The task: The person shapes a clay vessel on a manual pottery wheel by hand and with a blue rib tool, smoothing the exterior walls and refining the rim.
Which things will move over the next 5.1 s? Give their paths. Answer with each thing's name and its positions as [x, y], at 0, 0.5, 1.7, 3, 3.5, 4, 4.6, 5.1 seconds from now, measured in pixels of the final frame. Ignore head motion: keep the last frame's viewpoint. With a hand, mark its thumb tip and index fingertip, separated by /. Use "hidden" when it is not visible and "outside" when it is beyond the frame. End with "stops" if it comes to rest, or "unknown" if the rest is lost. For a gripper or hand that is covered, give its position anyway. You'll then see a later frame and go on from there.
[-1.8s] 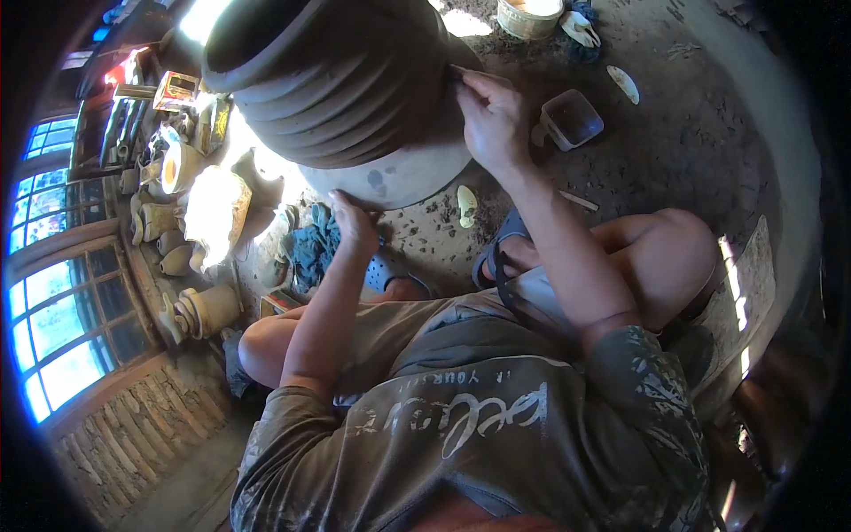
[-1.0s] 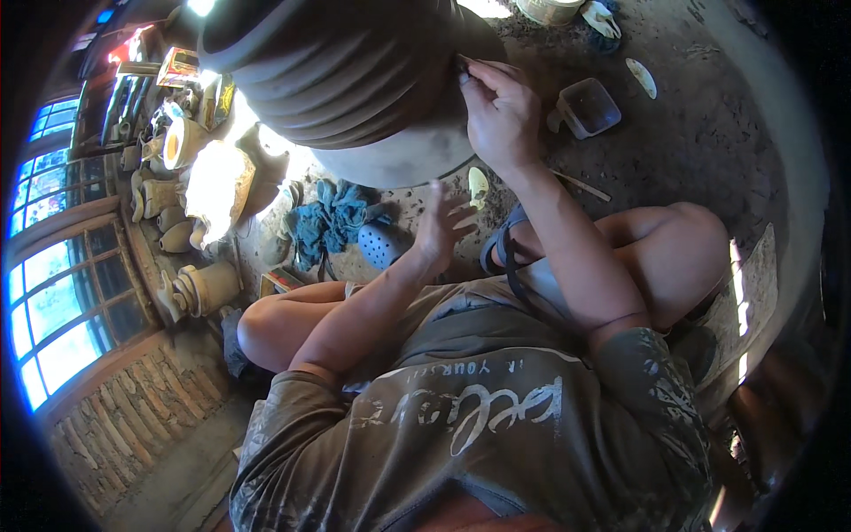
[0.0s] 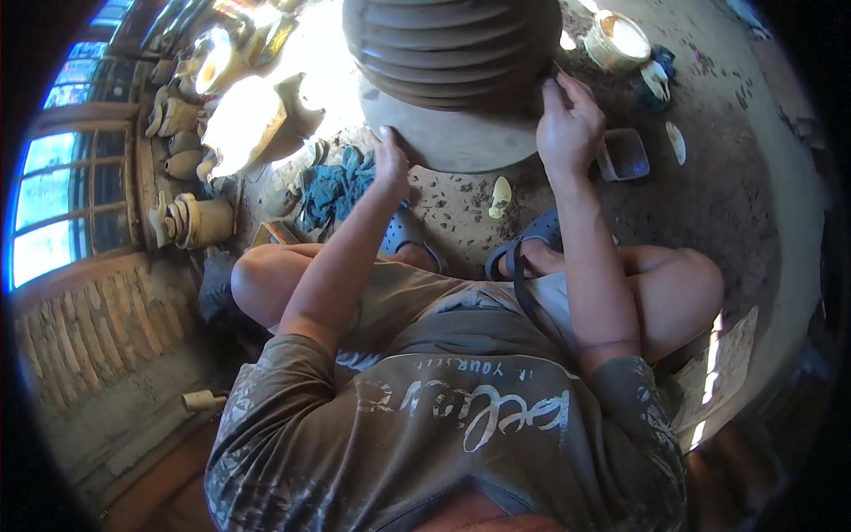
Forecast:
ribbed clay vessel: [452, 37] [464, 25] [466, 31] [451, 38] [447, 45] [449, 42] [469, 26] [480, 2]
round grey pottery wheel: [452, 129] [462, 124] [464, 126] [455, 136] [452, 139] [445, 135] [466, 126] [467, 120]
small dark smoothing tool: [552, 72] [531, 89] [561, 70] [552, 63] [550, 70] [553, 65] [560, 64] [574, 97]
left hand: [386, 125]/[376, 133] [387, 128]/[389, 133] [445, 159]/[459, 173] [373, 128]/[408, 138] [376, 137]/[402, 138] [384, 135]/[406, 143] [391, 128]/[383, 128] [384, 119]/[390, 127]
right hand: [549, 82]/[551, 72] [522, 98]/[530, 92] [562, 77]/[563, 66] [551, 71]/[554, 61] [550, 84]/[552, 70] [551, 80]/[554, 69] [555, 72]/[563, 64] [571, 90]/[575, 82]

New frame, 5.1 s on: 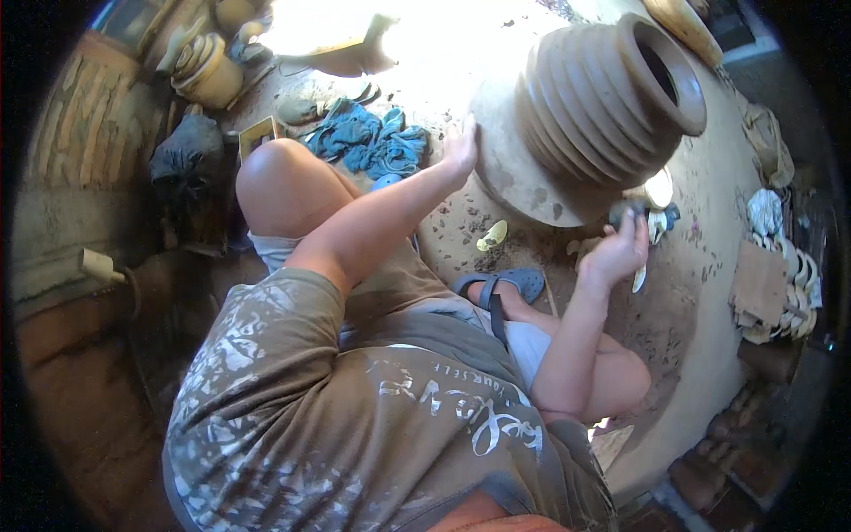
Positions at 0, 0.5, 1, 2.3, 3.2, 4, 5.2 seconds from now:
round grey pottery wheel: [525, 166] [515, 162] [514, 159] [514, 151] [511, 149] [511, 144] [502, 150]
small dark smoothing tool: [625, 213] [605, 220] [595, 211] [590, 205] [587, 214] [584, 204] [558, 188]
left hand: [471, 116]/[458, 123] [500, 158]/[484, 167] [508, 166]/[493, 171] [491, 132]/[477, 146] [487, 146]/[479, 158] [478, 113]/[469, 124] [455, 123]/[438, 120]
right hand: [628, 209]/[631, 204] [608, 217]/[617, 211] [616, 198]/[617, 187] [613, 196]/[613, 184] [600, 204]/[598, 191] [587, 205]/[590, 193] [566, 188]/[565, 187]

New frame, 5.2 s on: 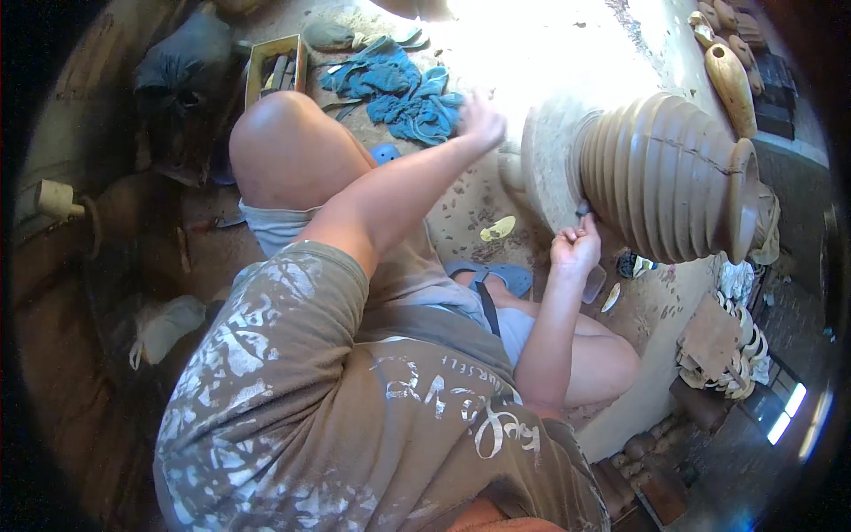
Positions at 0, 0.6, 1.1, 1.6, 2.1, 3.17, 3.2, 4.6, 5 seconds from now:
round grey pottery wheel: [558, 166] [533, 185] stops
blue rib tool: hidden hidden hidden hidden hidden [431, 358] [430, 358] hidden [567, 263]
crumpled teal cloth: [395, 90] [397, 85] [455, 93] [452, 124] [413, 69] [416, 94] stops
left hand: [503, 107]/[483, 96] [412, 115]/[409, 109] [470, 61]/[469, 68] [530, 99]/[523, 91] [477, 61]/[481, 16] [477, 198]/[530, 170] [475, 198]/[530, 173] [474, 205]/[524, 158] [473, 215]/[514, 159]
right hand: [591, 213]/[589, 211] [579, 326]/[581, 319] [504, 205]/[508, 181] [476, 114]/[475, 84] [629, 307]/[628, 302] [429, 369]/[441, 362] [427, 369]/[440, 361] [584, 278]/[585, 273] [572, 268]/[571, 268]

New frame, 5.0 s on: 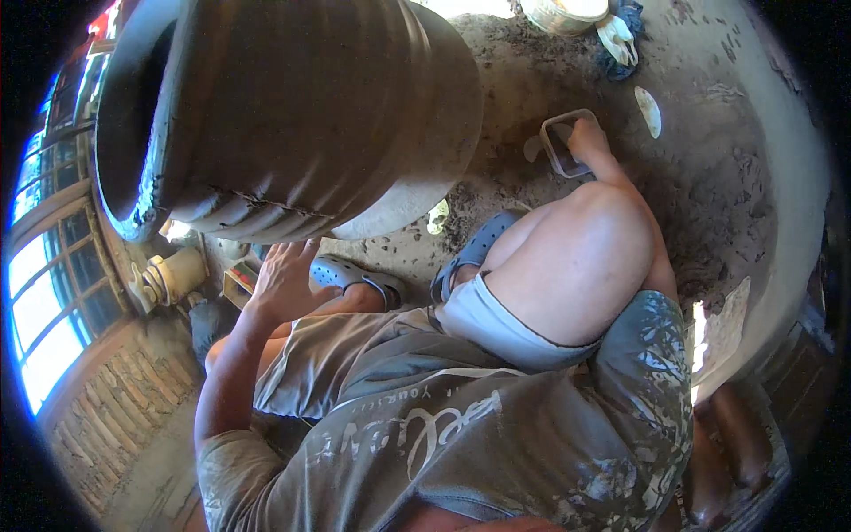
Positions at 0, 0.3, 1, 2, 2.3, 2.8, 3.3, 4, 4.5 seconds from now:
ribbed clay vessel: [266, 113] [266, 113] [266, 113] [253, 85] [261, 87] [272, 76] [246, 104] [251, 103] [254, 88]
blue rib tool: [564, 133] [566, 138] [558, 176] [340, 64] [228, 48] [176, 146] outside [255, 6] outside
left hand: [332, 294]/[313, 222] [340, 292]/[321, 220] [410, 285]/[394, 258] [260, 99]/[213, 87] [271, 96]/[217, 103] [272, 104]/[228, 102] [259, 94]/[140, 82] [274, 86]/[126, 75] [271, 83]/[231, 71]
right hand: [572, 133]/[574, 131] [572, 140]/[575, 136] [587, 180]/[574, 146] [395, 96]/[363, 57] [300, 54]/[245, 32] [211, 157]/[188, 123] outside [252, 12]/outside [300, 2]/outside

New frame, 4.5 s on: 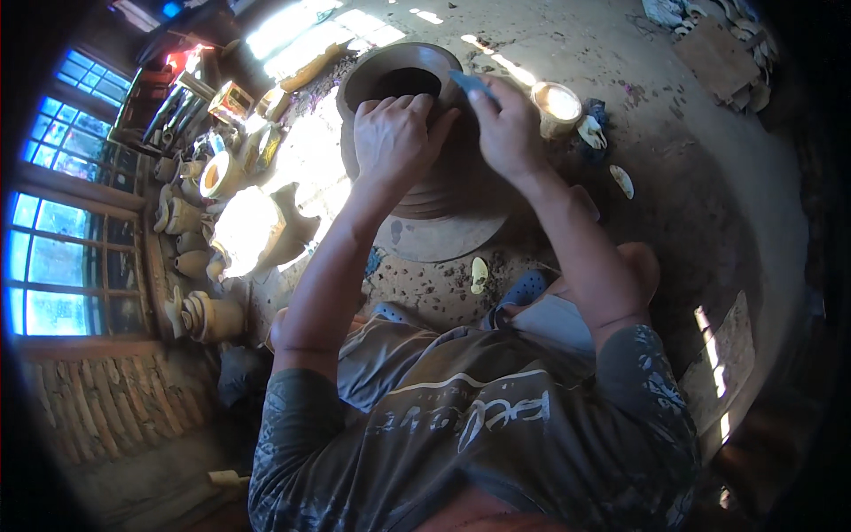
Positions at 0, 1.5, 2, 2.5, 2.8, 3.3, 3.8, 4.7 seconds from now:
ribbed clay vessel: [410, 130] [433, 129] [427, 136] [419, 135] [419, 133] [418, 136] [415, 133] [427, 136]
blue rib tool: [472, 85] [427, 137] [441, 133] [436, 123] [497, 80] [437, 128] [484, 97] [542, 98]
left hand: [455, 117]/[427, 108] [409, 80]/[421, 83] [425, 87]/[428, 76] [413, 104]/[424, 85] [422, 92]/[419, 88] [425, 94]/[421, 92] [420, 92]/[423, 87] [440, 107]/[423, 83]
right hand: [477, 89]/[472, 80] [432, 152]/[429, 136] [459, 117]/[454, 122] [453, 107]/[445, 104] [522, 77]/[510, 70] [448, 113]/[443, 116] [504, 96]/[492, 84] [555, 78]/[545, 72]

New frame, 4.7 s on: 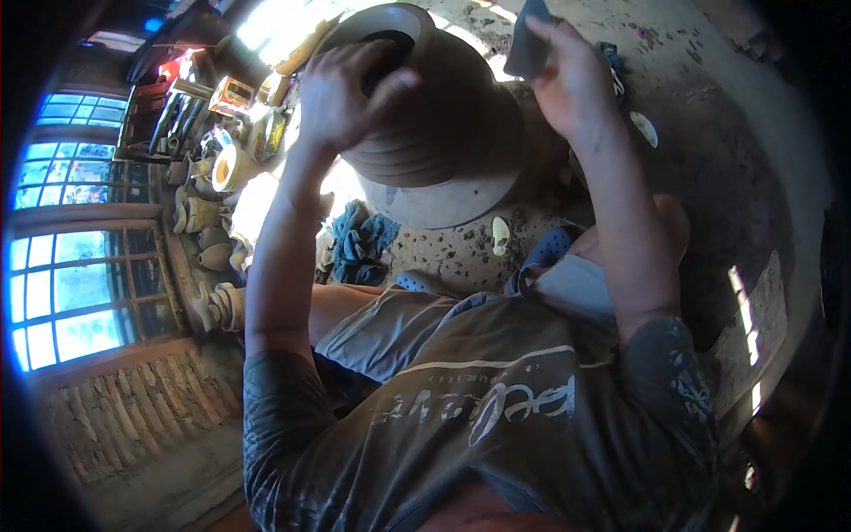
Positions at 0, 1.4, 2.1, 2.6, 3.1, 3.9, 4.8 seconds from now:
ribbed clay vessel: [406, 100] [397, 104] [400, 117] [395, 103] [395, 103] [392, 102] [403, 98]
blue rib tool: [528, 40] [390, 105] hidden hidden [480, 210] [423, 98] [427, 79]
left hand: [411, 67]/[392, 46] [422, 102]/[326, 82] [415, 122]/[338, 91] [534, 235]/[507, 164] [460, 178]/[455, 180] [373, 90]/[372, 88] [362, 44]/[350, 24]
right hand: [537, 16]/[526, 11] [397, 85]/[378, 91] [341, 106]/[339, 105] [551, 143]/[528, 138] [491, 211]/[484, 209] [423, 96]/[415, 92] [442, 70]/[429, 69]

